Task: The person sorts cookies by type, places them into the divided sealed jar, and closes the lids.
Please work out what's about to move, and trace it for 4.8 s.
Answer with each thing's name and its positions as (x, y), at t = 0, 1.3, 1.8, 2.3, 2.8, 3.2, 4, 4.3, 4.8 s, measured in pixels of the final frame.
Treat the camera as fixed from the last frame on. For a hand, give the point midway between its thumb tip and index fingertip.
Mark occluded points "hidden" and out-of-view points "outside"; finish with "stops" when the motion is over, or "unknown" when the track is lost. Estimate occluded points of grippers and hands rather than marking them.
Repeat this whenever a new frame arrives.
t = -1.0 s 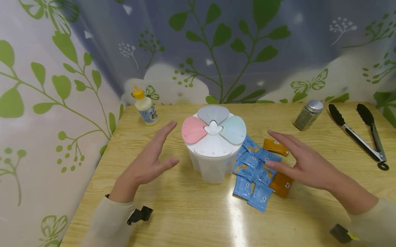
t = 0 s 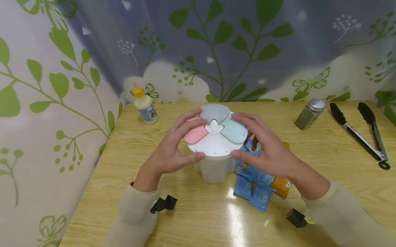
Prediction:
orange cookie packet: (286, 145) (286, 145) (286, 145) (286, 145) (286, 145) (286, 145) (283, 141) (282, 140) (283, 133)
left hand: (206, 138) (202, 124) (201, 124) (199, 122) stops
right hand: (231, 134) (232, 120) (246, 123) (264, 137) (278, 137) (279, 140) (278, 145) (280, 143) (283, 136)

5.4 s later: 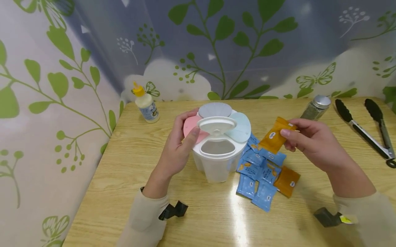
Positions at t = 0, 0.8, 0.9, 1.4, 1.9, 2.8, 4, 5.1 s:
orange cookie packet: (277, 135) (250, 128) (243, 128) (228, 129) (220, 146) hidden hidden hidden
right hand: (280, 133) (256, 122) (252, 122) (236, 129) (235, 135) (264, 135) (278, 165) (283, 177)

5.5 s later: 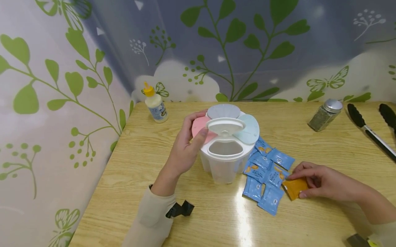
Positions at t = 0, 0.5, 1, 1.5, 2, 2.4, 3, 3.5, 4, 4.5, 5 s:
orange cookie packet: (296, 188) (299, 190) (295, 183) (289, 174) (273, 164) (261, 144) (241, 136) hidden hidden hidden hidden
left hand: (206, 121) (206, 121) (206, 121) (206, 121) (206, 121) (206, 121) (206, 121) (205, 120) (209, 125) (212, 129) (212, 131)
right hand: (289, 184) (294, 186) (293, 179) (289, 169) (276, 160) (268, 144) (251, 138) (246, 134) (250, 129) (239, 132) (240, 136)

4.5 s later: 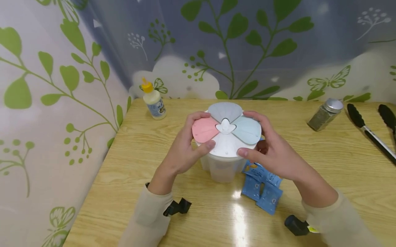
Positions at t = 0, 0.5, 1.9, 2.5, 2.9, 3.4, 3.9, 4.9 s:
left hand: (211, 127) (212, 129) (217, 136) (212, 127) (207, 121) stops
right hand: (239, 131) (240, 134) (239, 137) (242, 127) (246, 125) (259, 125) (260, 130) (257, 138)

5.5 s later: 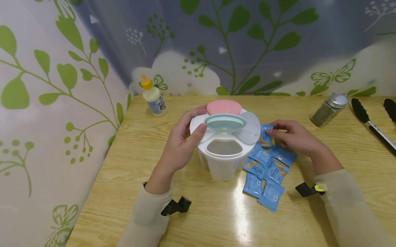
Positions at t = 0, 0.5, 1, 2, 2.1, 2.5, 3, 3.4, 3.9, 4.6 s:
blue cookie packet: (266, 135) (272, 128) (282, 122) (229, 146) hidden hidden hidden hidden hidden hidden
right hand: (264, 131) (274, 123) (287, 116) (245, 142) (245, 142) (266, 133) (257, 135) (250, 139) (246, 141) (245, 141)

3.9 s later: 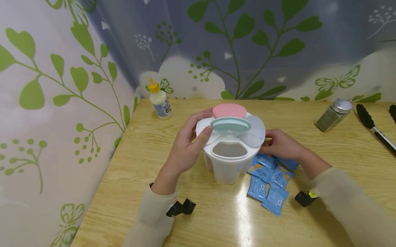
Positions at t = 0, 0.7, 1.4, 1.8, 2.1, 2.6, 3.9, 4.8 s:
blue cookie packet: hidden hidden (267, 147) (275, 138) (282, 137) (273, 137) hidden hidden
right hand: (250, 145) (250, 145) (259, 142) (269, 134) (281, 134) (276, 133) (256, 144) (271, 149)

